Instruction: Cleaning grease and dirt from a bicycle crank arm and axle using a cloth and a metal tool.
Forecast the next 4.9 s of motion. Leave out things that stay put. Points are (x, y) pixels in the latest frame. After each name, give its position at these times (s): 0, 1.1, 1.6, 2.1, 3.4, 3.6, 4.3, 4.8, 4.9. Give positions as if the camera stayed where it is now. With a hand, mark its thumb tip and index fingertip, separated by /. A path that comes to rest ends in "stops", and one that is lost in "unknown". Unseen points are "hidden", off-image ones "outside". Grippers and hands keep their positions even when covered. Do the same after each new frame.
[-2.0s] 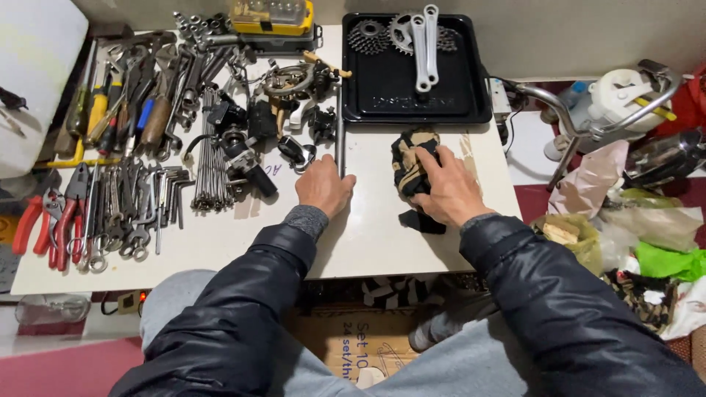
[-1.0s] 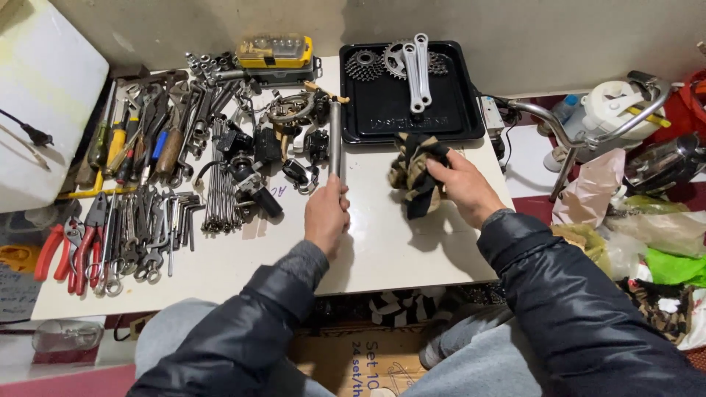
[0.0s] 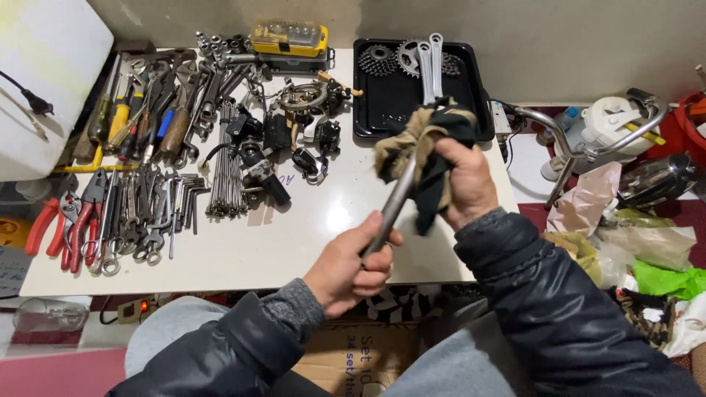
silver metal tube: (404, 185) (398, 154) (400, 159) (403, 170) (409, 162) (405, 161) (409, 149) (415, 171) (406, 153)
black and tan cloth: (426, 154) (399, 156) (440, 145) (417, 148) (404, 165) (397, 173) (406, 174) (424, 165) (400, 179)
left hand: (370, 212)/(399, 239) (369, 214)/(370, 221) (358, 195)/(378, 226) (387, 199)/(388, 230) (393, 208)/(386, 218) (385, 211)/(379, 217) (393, 192)/(393, 218) (396, 204)/(401, 232) (379, 181)/(391, 207)
right hand: (436, 143)/(439, 134) (396, 148)/(392, 134) (420, 163)/(396, 147) (414, 123)/(419, 123) (412, 138)/(409, 144) (394, 152)/(391, 154) (402, 155)/(395, 152) (438, 127)/(417, 136) (395, 159)/(386, 165)

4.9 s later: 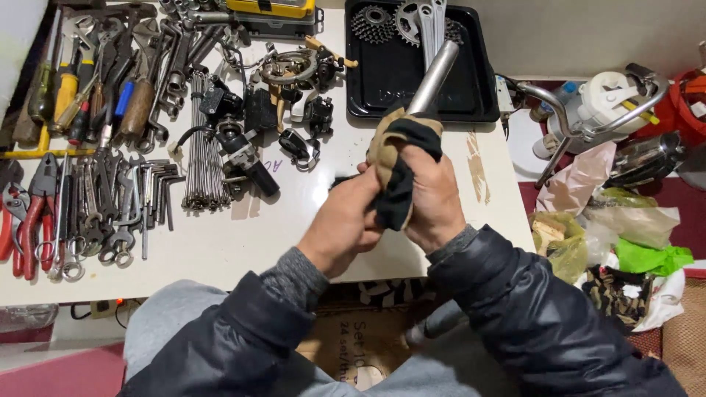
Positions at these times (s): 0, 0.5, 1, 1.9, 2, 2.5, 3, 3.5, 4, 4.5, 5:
silver metal tube: (406, 132) (426, 163) (413, 152) (419, 158) (428, 162) (416, 167) (400, 147) (404, 163) (374, 187) (345, 189) (337, 186)
black and tan cloth: (399, 163) (451, 128) (411, 165) (442, 137) (455, 134) (436, 145) (399, 173) (409, 180) (388, 208) (392, 233) (377, 220)
left hand: (375, 164)/(388, 194) (404, 202)/(394, 232) (389, 199)/(376, 210) (390, 182)/(399, 215) (400, 203)/(392, 233) (398, 197)/(388, 221) (377, 191)/(394, 204) (363, 151)/(361, 171) (351, 127)/(355, 141) (295, 117)/(306, 149) (288, 122)/(302, 144)
right hand: (394, 140)/(383, 147) (463, 96)/(462, 101) (405, 143)/(400, 138) (450, 103)/(447, 101) (463, 105)/(462, 103) (442, 113)/(439, 113) (387, 164)/(382, 158) (399, 161)/(403, 159) (380, 208)/(377, 196) (392, 239)/(377, 227) (394, 229)/(387, 207)

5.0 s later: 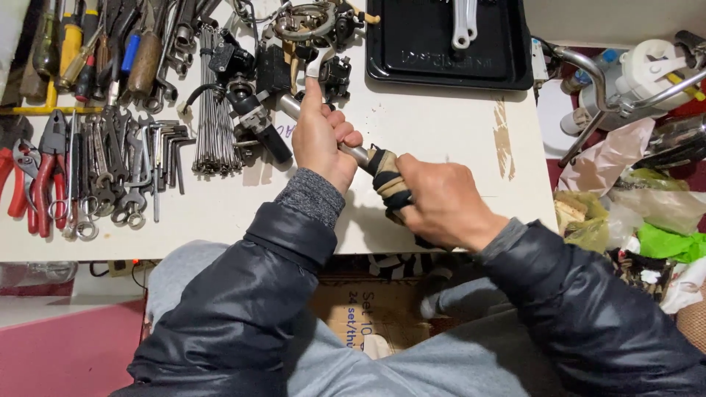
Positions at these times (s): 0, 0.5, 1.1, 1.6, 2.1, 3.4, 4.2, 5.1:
silver metal tube: (355, 152) (337, 139) (324, 132) (299, 120) (291, 114) (258, 136) (280, 137) (355, 155)
black and tan cloth: (397, 190) (451, 143) (438, 184) (438, 184) (438, 184) (438, 184) (419, 168) (399, 211)
long thin bolt with end nut: hidden hidden (418, 173) (431, 160) (520, 107) (360, 114) (358, 106) (358, 106)
left hand: (305, 80)/(320, 105) (268, 76)/(279, 105) (252, 69)/(267, 103) (210, 58)/(236, 94) (197, 49)/(225, 89) (167, 56)/(192, 89) (197, 60)/(221, 91) (317, 67)/(319, 123)
right hand: (414, 200)/(408, 177) (467, 127)/(437, 104) (408, 199)/(395, 146) (489, 185)/(474, 178) (575, 159)/(561, 160) (383, 158)/(393, 140) (420, 206)/(417, 159) (393, 218)/(380, 200)

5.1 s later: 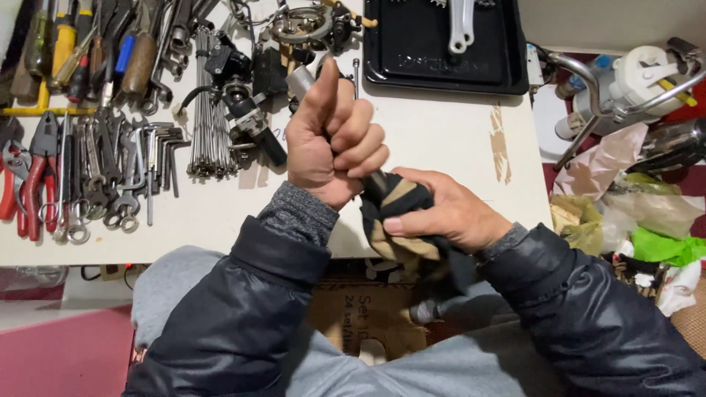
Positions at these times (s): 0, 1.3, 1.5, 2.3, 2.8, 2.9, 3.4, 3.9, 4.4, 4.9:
silver metal tube: (360, 161) (341, 145) (353, 131) (398, 138) (433, 155) (443, 160) (441, 158) (438, 155) (439, 155) (431, 152)
black and tan cloth: (410, 226) (420, 235) (438, 224) (478, 142) (473, 132) (490, 121) (460, 160) (504, 112) (473, 139) (484, 120)
left hand: (323, 67)/(323, 126) (282, 47)/(289, 109) (314, 45)/(333, 73) (388, 163)/(375, 190) (423, 173)/(424, 194) (420, 183)/(427, 208) (422, 169)/(425, 199) (416, 174)/(422, 196) (415, 162)/(430, 197) (408, 163)/(419, 187)
right hand: (395, 225)/(382, 206) (406, 218)/(400, 216) (422, 201)/(414, 200) (524, 85)/(474, 101) (467, 83)/(464, 101) (493, 63)/(483, 83) (445, 123)/(456, 133) (563, 69)/(518, 70) (437, 93)/(453, 104) (537, 69)/(493, 70)

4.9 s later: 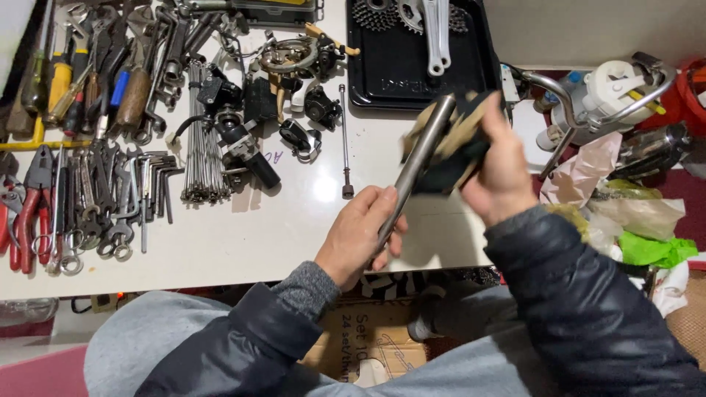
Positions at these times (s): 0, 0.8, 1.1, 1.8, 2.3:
silver metal tube: (410, 173) (422, 188) (414, 181) (410, 172) (417, 182)
black and tan cloth: (452, 143) (474, 133) (422, 180) (458, 145) (436, 152)
left hand: (389, 184)/(402, 206) (402, 205)/(407, 226) (394, 180)/(411, 207) (389, 173)/(405, 200) (398, 176)/(417, 213)
right hand: (500, 95)/(462, 96) (517, 87)/(484, 94) (409, 163)/(418, 160) (500, 97)/(461, 101) (427, 114)/(440, 123)

